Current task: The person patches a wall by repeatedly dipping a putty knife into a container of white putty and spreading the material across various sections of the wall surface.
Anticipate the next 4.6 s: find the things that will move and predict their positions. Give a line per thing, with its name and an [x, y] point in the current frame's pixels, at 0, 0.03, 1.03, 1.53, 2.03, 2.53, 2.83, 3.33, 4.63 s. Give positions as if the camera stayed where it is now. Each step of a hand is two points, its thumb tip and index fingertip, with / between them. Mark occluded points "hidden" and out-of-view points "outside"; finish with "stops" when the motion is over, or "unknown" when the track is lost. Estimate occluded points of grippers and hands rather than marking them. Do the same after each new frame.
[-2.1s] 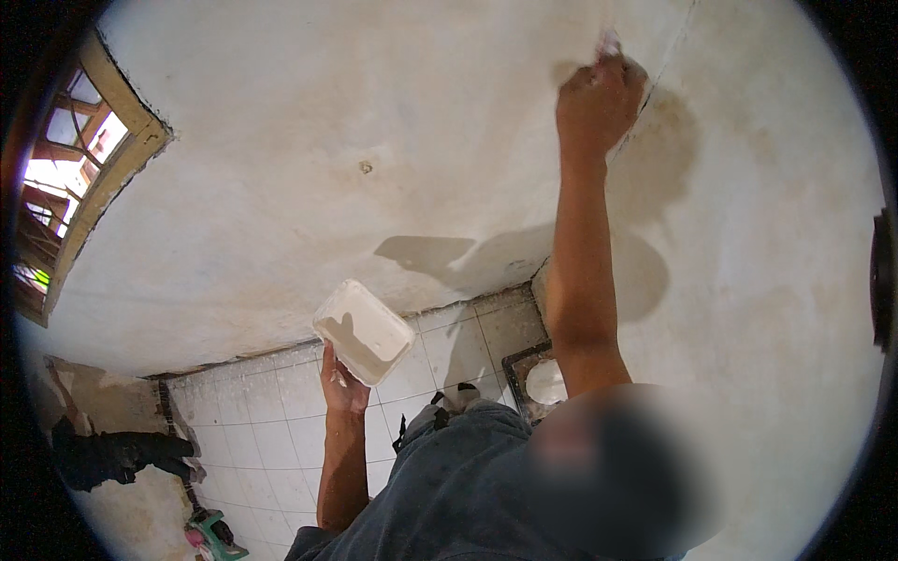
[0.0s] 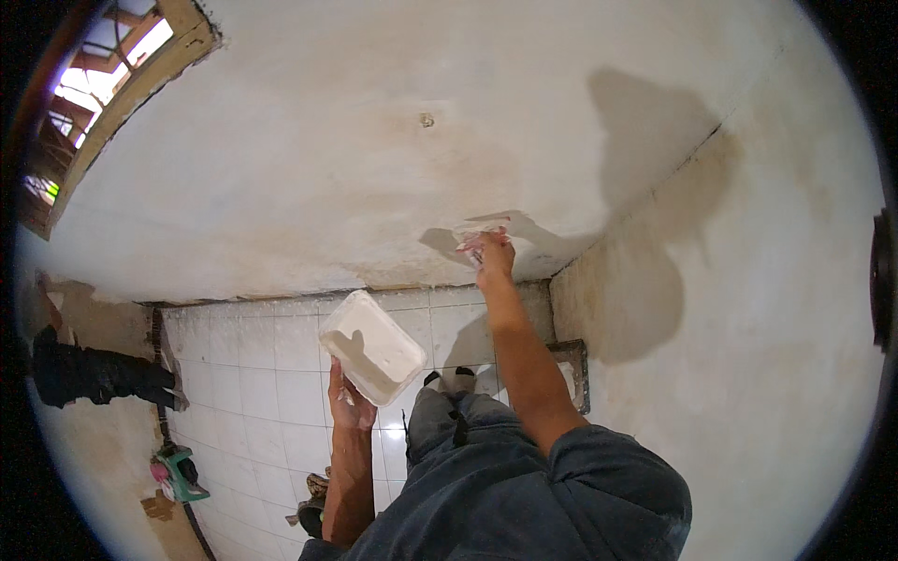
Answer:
white plastic putty tray: hidden hidden [372, 344] [378, 342] [383, 340] [435, 308] [441, 300] [446, 301] [448, 307]
red putty knife: [481, 240] [489, 235] [496, 216] [505, 263] [475, 210] [499, 259] [505, 259] [550, 249] [520, 286]
right hand: [480, 228]/[485, 224] [487, 227]/[492, 224] [498, 209]/[501, 206] [502, 262]/[504, 253] [482, 234]/[484, 212] [532, 280]/[526, 250] [536, 273]/[529, 250] [554, 273]/[569, 261] [527, 319]/[525, 309]

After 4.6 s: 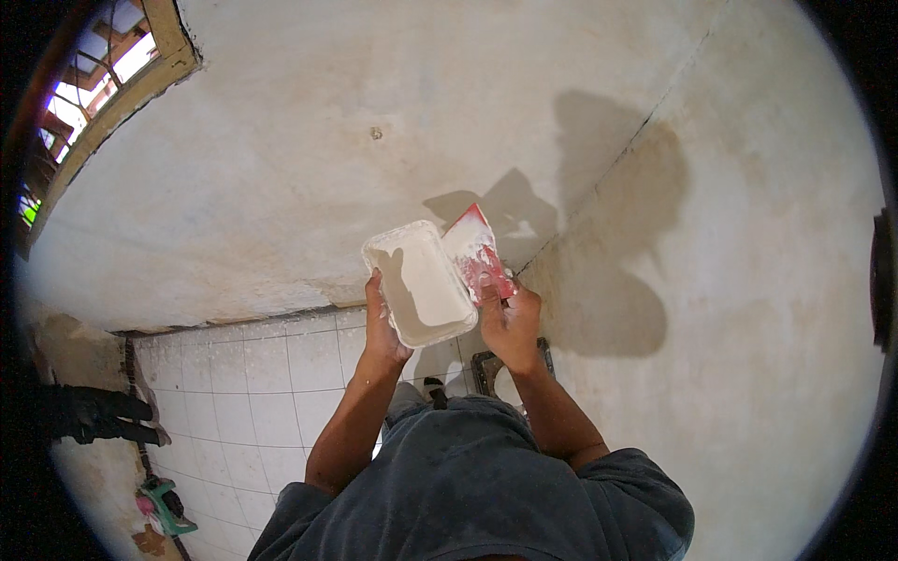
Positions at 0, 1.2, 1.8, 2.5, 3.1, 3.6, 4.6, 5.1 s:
red putty knife: [477, 255] [461, 284] [496, 239] [488, 253] [483, 227] [470, 244] [499, 237] [497, 252]
right hand: [485, 279]/[483, 274] [464, 304]/[461, 295] [510, 202]/[519, 206] [487, 221]/[499, 223] [473, 195]/[492, 179] [452, 213]/[466, 200] [510, 201]/[518, 201] [496, 223]/[510, 212]

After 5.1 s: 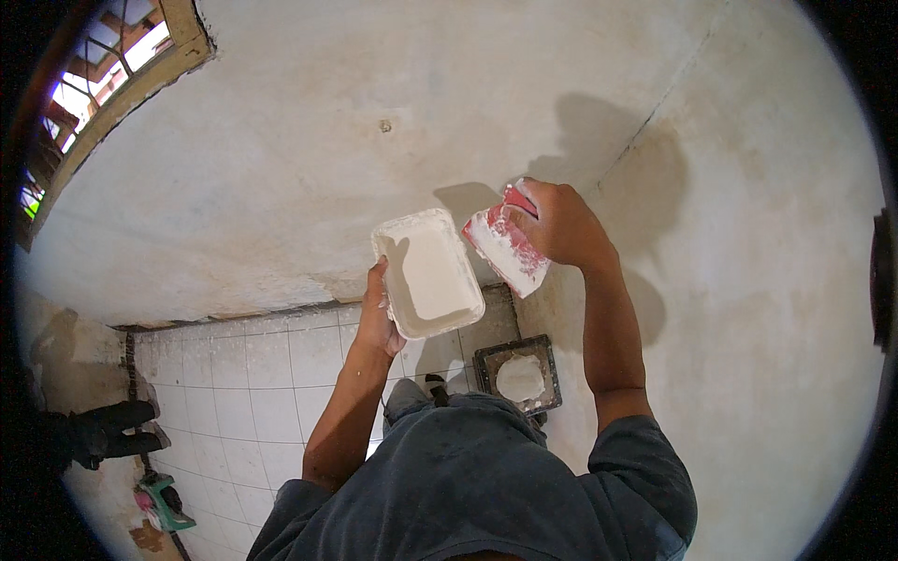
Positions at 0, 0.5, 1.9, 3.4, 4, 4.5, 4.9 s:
red putty knife: [509, 241] [502, 236] [451, 257] [435, 259] [417, 263] [457, 238] [450, 231]
right hand: [509, 212]/[522, 202] [500, 217]/[513, 200] [447, 219]/[460, 209] [437, 228]/[453, 220] [418, 238]/[434, 230] [456, 218]/[468, 210] [446, 218]/[459, 210]

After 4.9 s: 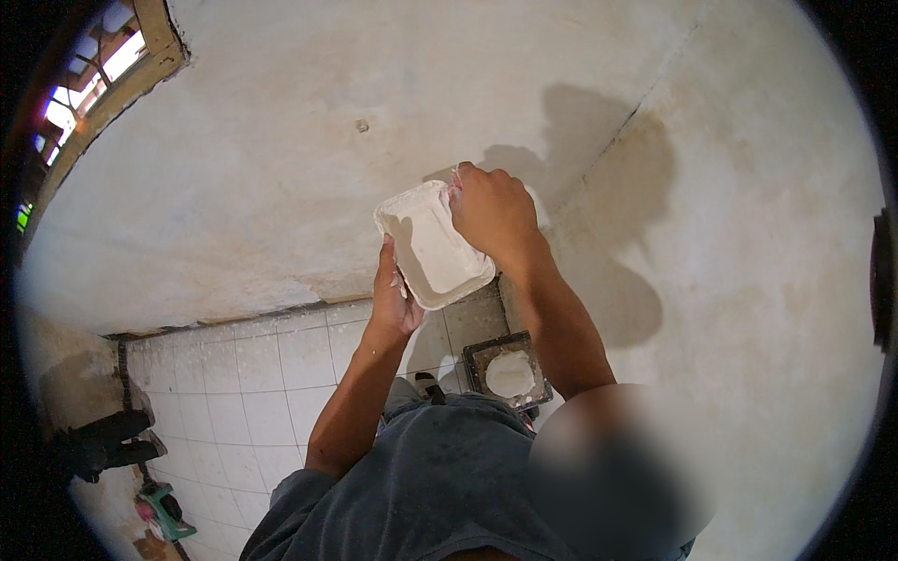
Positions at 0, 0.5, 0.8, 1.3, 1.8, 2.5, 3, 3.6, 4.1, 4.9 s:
white plastic putty tray: [435, 244] [434, 247] [433, 249] [435, 252] [435, 250] [451, 253] [443, 250] [396, 267] [346, 282] [314, 297]
red putty knife: [456, 208] [416, 231] [419, 240] [435, 246] [451, 230] [454, 244] [470, 227] [487, 222] outside hidden
left hand: [388, 238]/[418, 224] [391, 238]/[421, 227] [387, 240]/[417, 224] [392, 241]/[418, 228] [388, 239]/[420, 227] [409, 239]/[436, 225] [400, 238]/[428, 222] [344, 262]/[376, 244] [295, 272]/[333, 251] [270, 292]/[302, 272]
right hand: [453, 194]/[464, 188] [422, 227]/[428, 214] [419, 220]/[429, 209] [441, 217]/[453, 216] [463, 204]/[473, 202] [455, 222]/[467, 216] [489, 209]/[498, 211] [518, 201]/[504, 200] outside unknown

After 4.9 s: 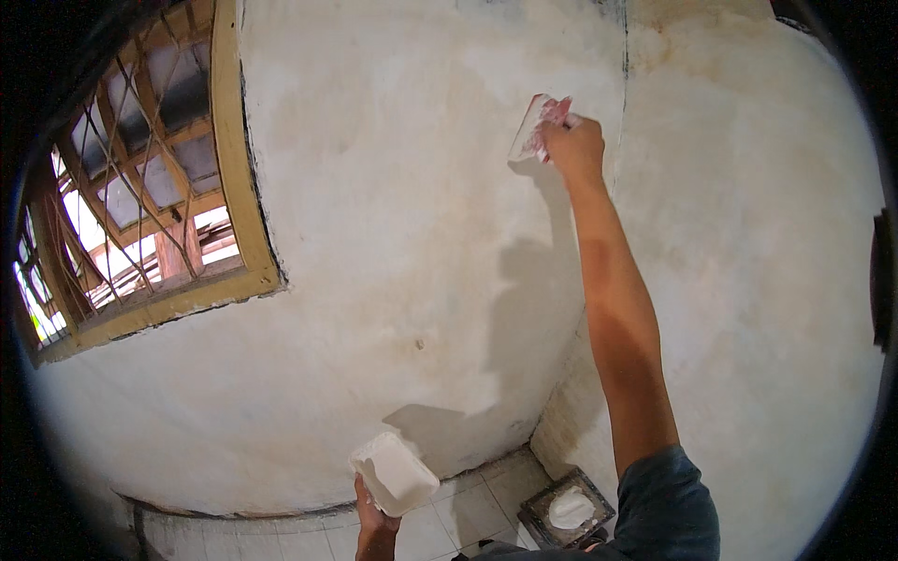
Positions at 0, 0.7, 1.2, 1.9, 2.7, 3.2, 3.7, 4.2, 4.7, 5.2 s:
white plastic putty tray: [394, 473] [382, 473] [389, 470] [400, 466] [432, 416] [440, 419] [447, 415] [452, 419] [455, 425] [447, 429]
red putty knife: [539, 129] [440, 103] [521, 129] [495, 86] [421, 172] [508, 158] [485, 344] [460, 412] [460, 407] [476, 402]
left hand: [358, 472]/[378, 457] [349, 474]/[369, 458] [358, 466]/[378, 453] [364, 463]/[385, 449] [394, 412]/[414, 401] [407, 414]/[424, 404] [415, 410]/[430, 401] [418, 413]/[435, 406] [420, 417]/[437, 412] [408, 423]/[429, 416]
right hand: [546, 126]/[548, 136] [445, 126]/[447, 108] [527, 140]/[523, 137] [504, 112]/[495, 98] [453, 183]/[444, 172] [509, 183]/[506, 169] [496, 348]/[498, 342] [468, 403]/[466, 378] [471, 397]/[465, 384] [493, 391]/[485, 382]

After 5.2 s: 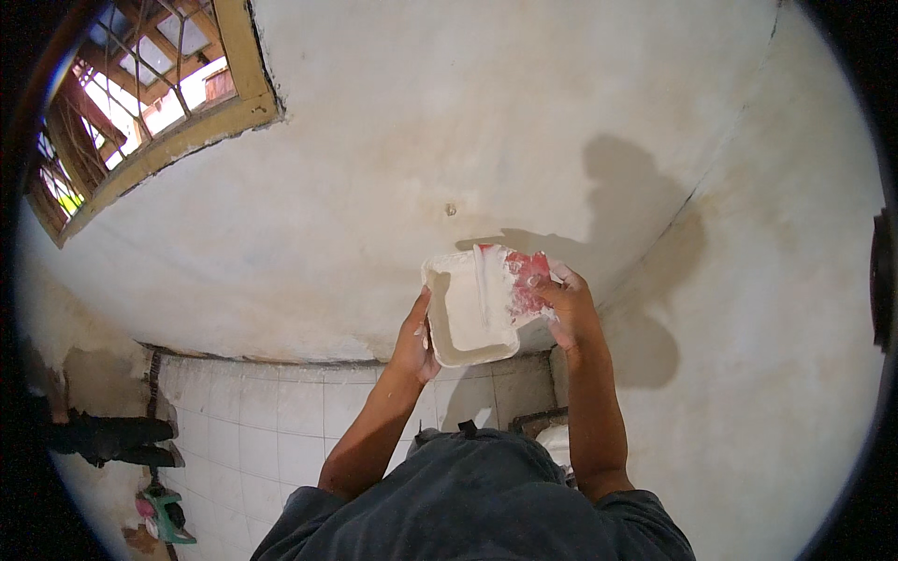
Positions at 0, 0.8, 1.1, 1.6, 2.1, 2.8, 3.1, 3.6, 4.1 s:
white plastic putty tray: [471, 307] [438, 349] [434, 344] [426, 345] [430, 354] [428, 348] [428, 349] [427, 355] [418, 354]
red putty knife: [514, 286] outside outside hidden outside outside outside [770, 40] outside
left hand: [428, 290]/[456, 286] [396, 332]/[430, 323] [387, 330]/[422, 320] [375, 337]/[410, 325] [389, 347]/[414, 329] [381, 332]/[414, 319] [388, 331]/[422, 319] [382, 337]/[415, 325] [373, 338]/[408, 325]
right hand: [538, 280]/[533, 264] outside outside unknown

